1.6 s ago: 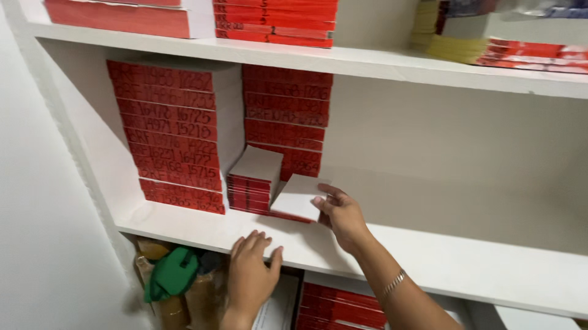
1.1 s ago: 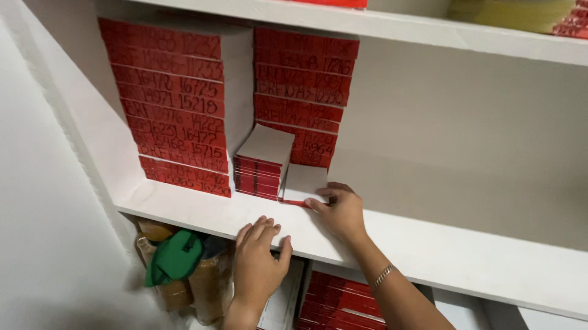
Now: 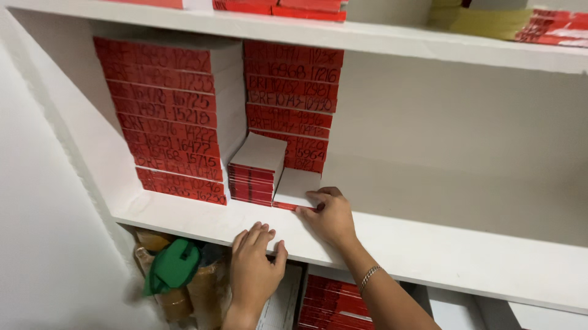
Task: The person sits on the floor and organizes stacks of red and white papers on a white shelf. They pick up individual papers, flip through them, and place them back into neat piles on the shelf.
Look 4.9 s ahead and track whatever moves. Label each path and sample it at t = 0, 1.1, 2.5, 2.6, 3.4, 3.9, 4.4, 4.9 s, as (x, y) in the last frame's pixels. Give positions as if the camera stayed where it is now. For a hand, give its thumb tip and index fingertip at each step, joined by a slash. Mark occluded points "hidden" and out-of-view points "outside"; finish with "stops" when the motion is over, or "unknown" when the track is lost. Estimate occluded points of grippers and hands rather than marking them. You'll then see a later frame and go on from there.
white paper booklet with red spine: hidden (467, 314) (440, 288) (416, 263) (297, 203) (299, 190) stops
left hand: (280, 242)/(275, 234) outside/(459, 322) (410, 285)/(410, 273) (363, 266)/(362, 248) (292, 258)/(286, 244) stops
right hand: (297, 206)/(307, 194) outside (466, 288)/(459, 285) (442, 262)/(437, 261) (309, 207)/(311, 199) (302, 211)/(307, 198) (303, 207)/(304, 197) (343, 233)/(346, 214)

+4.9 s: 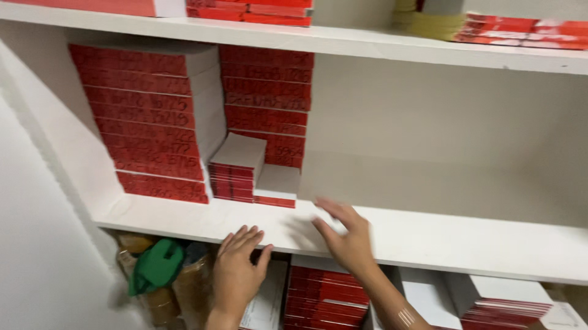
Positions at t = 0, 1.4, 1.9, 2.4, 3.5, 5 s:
white paper booklet with red spine: (430, 297) (432, 290) (454, 316) (463, 324) (277, 195) (276, 185)
left hand: (270, 247)/(264, 233) (417, 318)/(416, 298) (428, 311)/(430, 308) outside (259, 205)/(261, 201) (253, 211)/(254, 202)
right hand: (315, 220)/(316, 203) outside outside outside/(460, 319) (285, 202)/(296, 189) (287, 208)/(299, 188)

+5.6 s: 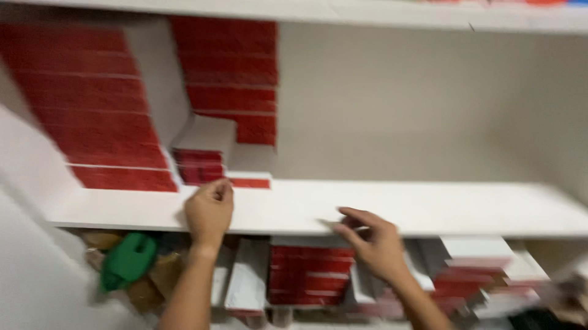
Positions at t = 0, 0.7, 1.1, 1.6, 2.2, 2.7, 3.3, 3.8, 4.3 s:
white paper booklet with red spine: (398, 248) (400, 251) (398, 248) (404, 255) (376, 228) (277, 166) (252, 161) (249, 157) (249, 157)
left hand: (229, 188)/(231, 182) (393, 284)/(395, 259) (387, 275)/(388, 263) (394, 262)/(397, 262) (343, 259)/(347, 236) (258, 218)/(248, 204) stops
right hand: (337, 228)/(338, 210) (433, 303)/(428, 277) (437, 302)/(436, 276) (445, 281)/(425, 285) (395, 256)/(383, 249) (292, 183)/(292, 178) (256, 179)/(264, 162) (256, 173)/(257, 164) (256, 171)/(258, 160)

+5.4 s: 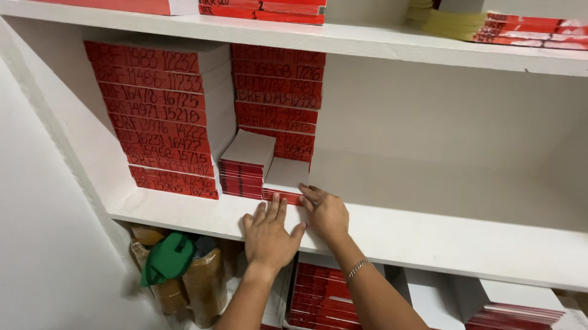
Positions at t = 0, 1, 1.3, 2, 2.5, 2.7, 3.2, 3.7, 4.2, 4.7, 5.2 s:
white paper booklet with red spine: (432, 299) (443, 299) (440, 296) (444, 313) (433, 287) (379, 236) (292, 194) (290, 178) (289, 176) stops
left hand: (304, 222)/(284, 202) outside/(434, 310) (424, 329)/(430, 305) (426, 305)/(429, 305) (409, 282)/(418, 279) (358, 247)/(364, 237) (281, 215)/(280, 199) (270, 216)/(266, 203) (269, 211)/(271, 181) (278, 217)/(269, 187) (279, 220)/(269, 191)
right hand: (303, 197)/(300, 187) outside outside outside/(467, 324) (460, 320)/(454, 291) (398, 254)/(395, 242) (302, 209)/(308, 202) (297, 192)/(305, 186) (301, 190)/(308, 183) (299, 189)/(304, 187) (298, 197)/(304, 190)

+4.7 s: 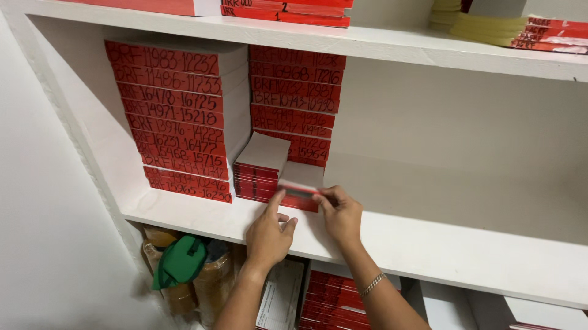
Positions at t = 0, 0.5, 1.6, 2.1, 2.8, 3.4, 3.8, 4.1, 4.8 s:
white paper booklet with red spine: (448, 307) (448, 307) (448, 307) (448, 307) (448, 307) (452, 313) (448, 318) outside (345, 200)
left hand: (294, 222)/(285, 191) (296, 225)/(285, 195) (297, 226)/(285, 200) (297, 228)/(287, 202) outside/(439, 325) (436, 329)/(422, 325) (428, 324)/outside outside (302, 246)/(291, 230)
right hand: (315, 194)/(320, 192) (313, 202)/(319, 194) (317, 207)/(324, 191) (336, 243)/(339, 232) outside outside outside outside (360, 227)/(372, 203)

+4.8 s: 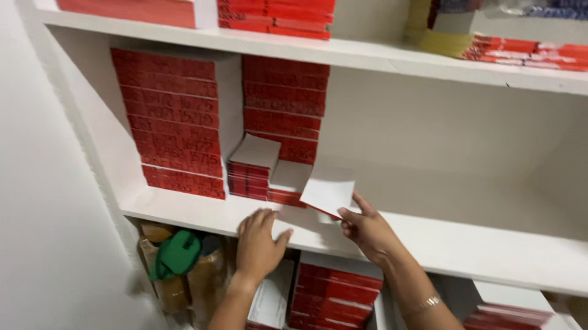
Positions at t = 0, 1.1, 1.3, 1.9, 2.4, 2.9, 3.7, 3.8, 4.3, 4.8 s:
white paper booklet with red spine: (328, 190) (292, 174) (290, 174) (289, 173) (289, 173) (295, 175) stops
white paper booklet with red spine: (430, 287) (430, 287) (430, 287) (430, 287) (430, 287) (430, 287) (430, 298) (430, 299) (434, 298) (449, 317)
left hand: (290, 229)/(280, 216) (286, 229)/(275, 215) (287, 229)/(275, 215) (287, 229)/(275, 216) (286, 232)/(275, 216) (316, 249)/(312, 237) outside/(421, 306) (417, 329)/(418, 309) (423, 311)/(420, 316) (430, 313)/(437, 312)
right hand: (341, 211)/(352, 192) (295, 192)/(298, 178) (293, 192)/(296, 178) (292, 191)/(297, 178) (291, 201)/(303, 177) (413, 300)/(420, 279) outside outside outside outside/(429, 320)

